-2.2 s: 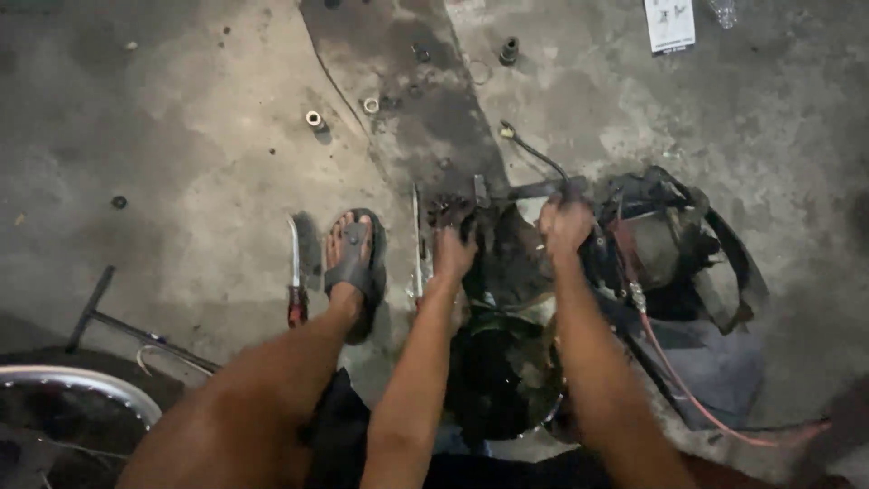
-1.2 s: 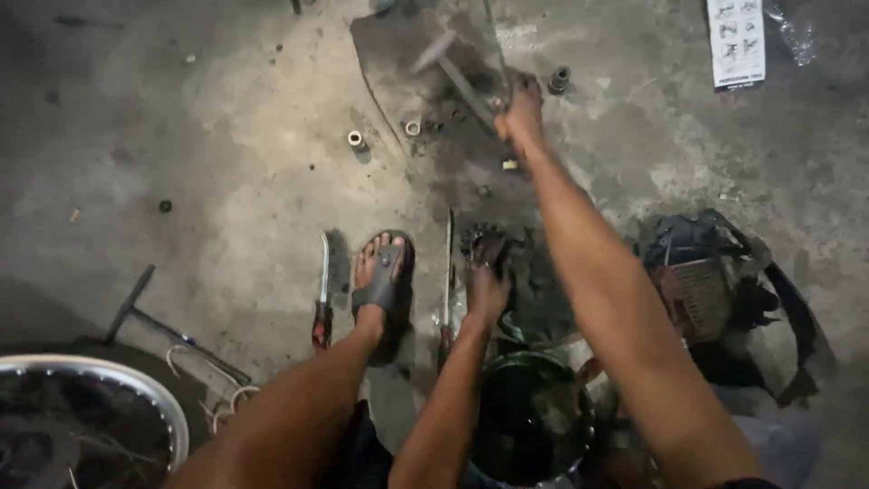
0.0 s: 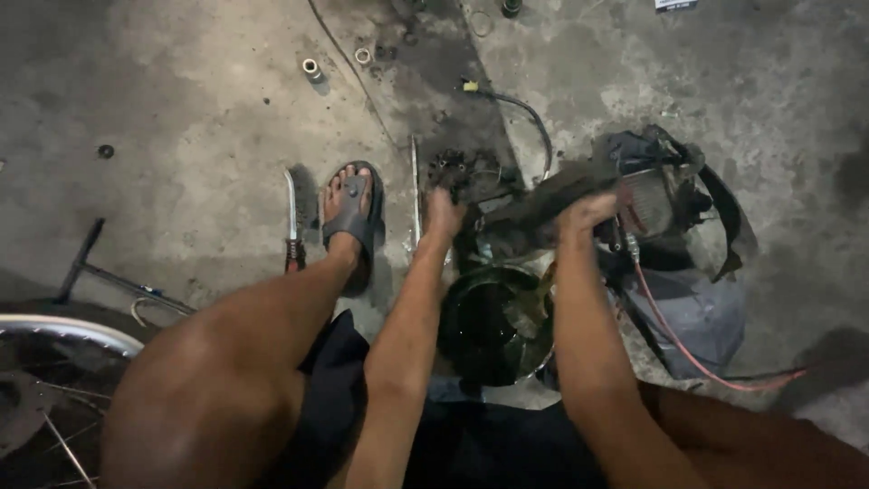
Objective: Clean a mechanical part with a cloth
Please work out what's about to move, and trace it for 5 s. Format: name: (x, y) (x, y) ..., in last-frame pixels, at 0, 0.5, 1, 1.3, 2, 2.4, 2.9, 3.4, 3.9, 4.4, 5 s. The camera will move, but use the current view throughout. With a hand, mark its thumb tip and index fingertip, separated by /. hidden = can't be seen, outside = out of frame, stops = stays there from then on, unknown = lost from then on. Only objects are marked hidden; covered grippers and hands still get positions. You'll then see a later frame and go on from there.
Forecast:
stator coil with cable and yellow connector: (452, 174) (454, 176) (454, 177) (463, 157) (462, 171) (455, 172) (449, 178) (450, 199) stops
dark greasy cloth: (540, 211) (499, 197) (505, 215) (505, 192) (515, 213) (508, 208) (496, 218) stops
left hand: (461, 199)/(452, 193) (457, 185)/(455, 183) (474, 185)/(471, 201) (488, 198)/(482, 190) (489, 174)/(489, 174) (492, 175)/(480, 176) (461, 212)/(452, 212) (457, 228)/(448, 224) (462, 225)/(453, 213) (467, 229)/(452, 221) (463, 217)/(454, 208)
right hand: (556, 160)/(559, 161) (510, 174)/(514, 178) (523, 190)/(521, 195) (569, 185)/(568, 189) (515, 190)/(536, 180) (528, 183)/(532, 177) (523, 217)/(517, 208) (477, 214)/(480, 216) (477, 207)/(481, 215) (482, 207)/(488, 202) (478, 203)/(479, 193)

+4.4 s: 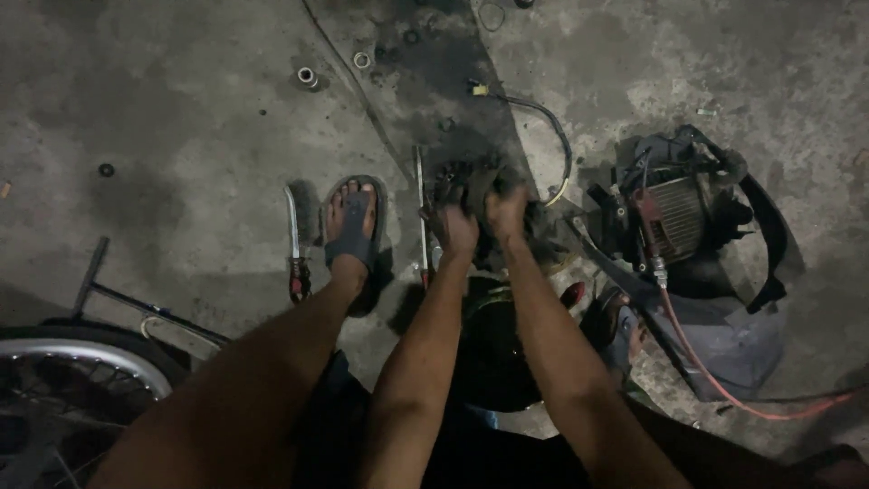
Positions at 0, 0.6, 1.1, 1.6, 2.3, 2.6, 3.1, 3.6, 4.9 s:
left hand: (474, 211)/(459, 203) (468, 200)/(459, 191) (471, 199)/(460, 187) (471, 200)/(461, 197) (477, 173)/(467, 178) (484, 179)/(472, 180) (466, 174)/(456, 177) (463, 191)/(451, 176) (471, 201)/(459, 188)
right hand: (488, 189)/(495, 183) (484, 184)/(486, 174) (490, 197)/(505, 185) (509, 191)/(501, 189) (513, 183)/(509, 185) (482, 174)/(479, 183) (479, 207)/(480, 213) (495, 202)/(490, 206) (498, 197)/(498, 190)

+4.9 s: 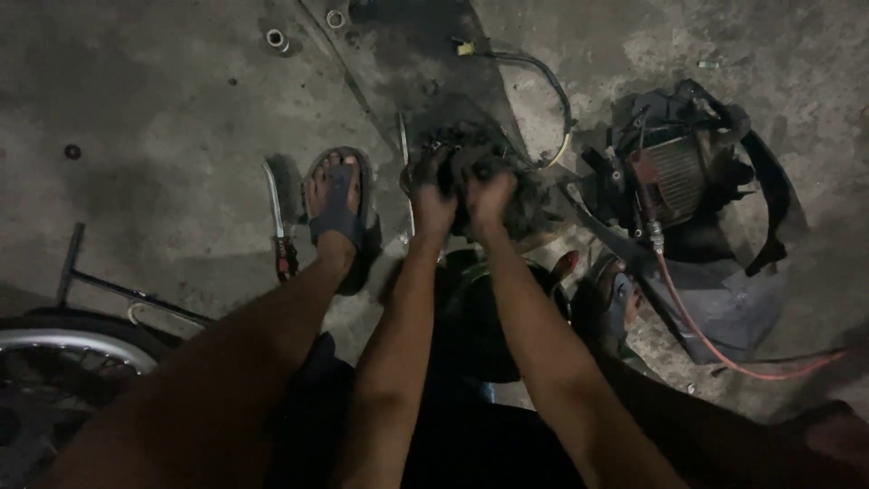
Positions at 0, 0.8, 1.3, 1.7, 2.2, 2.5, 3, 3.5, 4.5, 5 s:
dark greasy cloth: (494, 179) (505, 187) (508, 195) (507, 198) (507, 192) (505, 193) (510, 197) (520, 134) (554, 131) (541, 154)
left hand: (463, 173)/(449, 159) (460, 181)/(445, 154) (356, 183)/(348, 160) (445, 180)/(429, 166) (440, 182)/(430, 178) (440, 187)/(434, 191) (442, 195)/(437, 194) (465, 130)/(472, 133) (507, 136)/(505, 132) (430, 170)/(427, 164)
right hand: (492, 167)/(492, 160) (482, 166)/(488, 160) (475, 185)/(475, 194) (475, 179)/(476, 184) (479, 185)/(480, 188) (488, 192)/(489, 193) (471, 192)/(479, 194) (537, 133)/(544, 125) (548, 144)/(560, 133) (582, 144)/(592, 136)

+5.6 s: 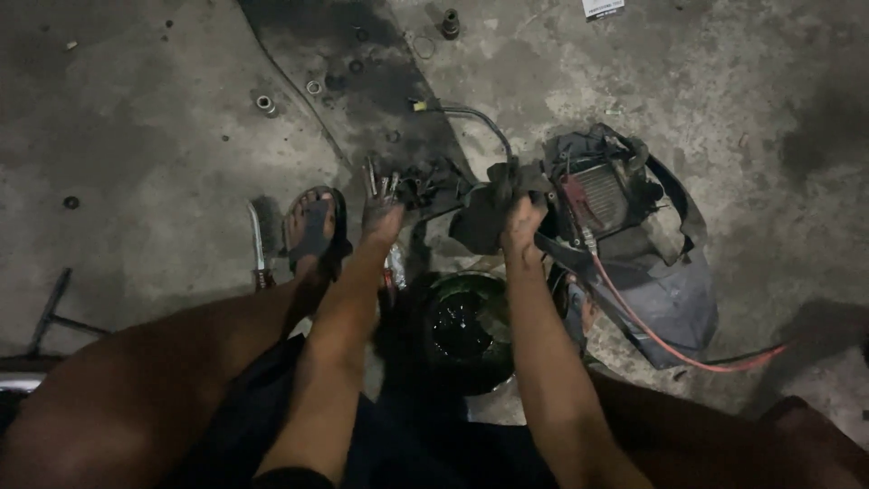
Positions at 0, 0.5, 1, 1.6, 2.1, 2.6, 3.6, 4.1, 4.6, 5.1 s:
stator coil with cable and yellow connector: (414, 187) (430, 172) (421, 136) (416, 148) (421, 151) (428, 154) (418, 165) (428, 163) (437, 177) (436, 187)
dark greasy cloth: (496, 208) (498, 178) (464, 163) (465, 159) (471, 158) (474, 168) (467, 178) (482, 175) (487, 182) (480, 184)
left hand: (401, 212)/(397, 211) (421, 142)/(411, 145) (411, 137)/(407, 126) (432, 140)/(435, 142) (445, 148)/(445, 143) (442, 164)/(435, 152) (455, 177)/(437, 162) (444, 171)/(443, 162) (450, 187)/(450, 173) (452, 187)/(449, 180)
right hand: (536, 202)/(521, 190) (510, 161)/(526, 162) (463, 162)/(476, 132) (459, 153)/(471, 148) (469, 158)/(479, 152) (474, 155)/(473, 164) (499, 166)/(478, 161) (502, 177)/(495, 163) (521, 127)/(520, 123) (482, 186)/(460, 191)

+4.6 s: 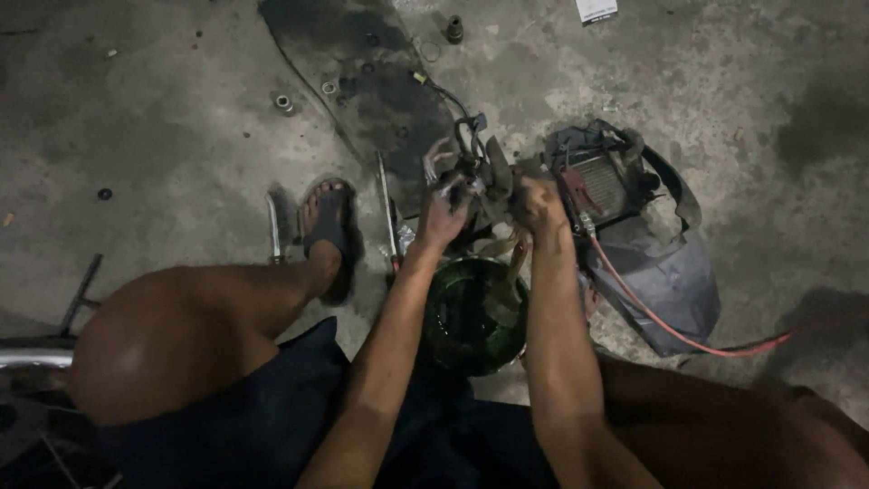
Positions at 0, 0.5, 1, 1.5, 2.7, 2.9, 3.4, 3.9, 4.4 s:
stator coil with cable and yellow connector: (454, 173) (452, 182) (436, 182) (439, 206) (438, 199) (439, 200) (429, 213) (437, 229) (444, 166)
dark greasy cloth: (497, 190) (492, 188) (487, 209) (488, 210) (479, 212) (480, 213) (476, 237) (480, 240) (497, 230)
left hand: (464, 188)/(463, 175) (466, 188)/(463, 182) (403, 166)/(410, 173) (427, 203)/(422, 197) (431, 194)/(444, 220) (432, 195)/(442, 219) (434, 208)/(445, 214) (443, 208)/(450, 220) (430, 170)/(450, 194)
right hand: (530, 136)/(529, 131) (494, 190)/(472, 195) (508, 160)/(513, 164) (481, 172)/(493, 172) (460, 182)/(468, 179) (470, 190)/(477, 188) (479, 216)/(481, 214) (493, 212)/(487, 213) (509, 200)/(515, 193)

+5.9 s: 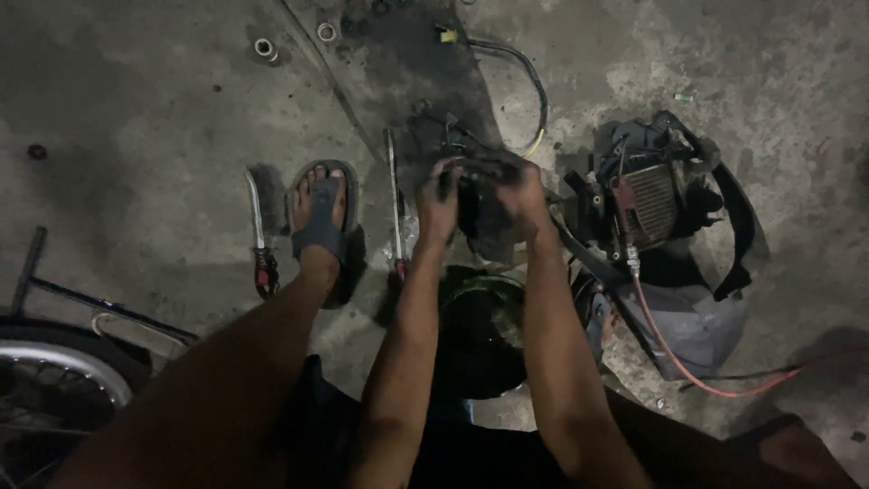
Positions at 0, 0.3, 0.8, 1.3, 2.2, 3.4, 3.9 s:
stator coil with cable and yellow connector: (459, 182) (463, 178) (463, 181) (458, 174) (451, 198) (446, 193) (443, 193)
dark greasy cloth: (493, 208) (492, 205) (498, 207) (489, 205) (478, 218) (485, 220) (486, 216)
left hand: (459, 168)/(458, 157) (461, 169)/(455, 159) (457, 175)/(459, 184) (449, 173)/(450, 168) (441, 187)/(438, 200) (443, 174)/(448, 185) (436, 181)/(437, 182)
right hand: (486, 177)/(494, 173) (486, 176)/(497, 157) (500, 182)/(502, 175) (496, 180)/(498, 167) (464, 191)/(467, 172) (469, 189)/(464, 198) (467, 190)/(472, 187)

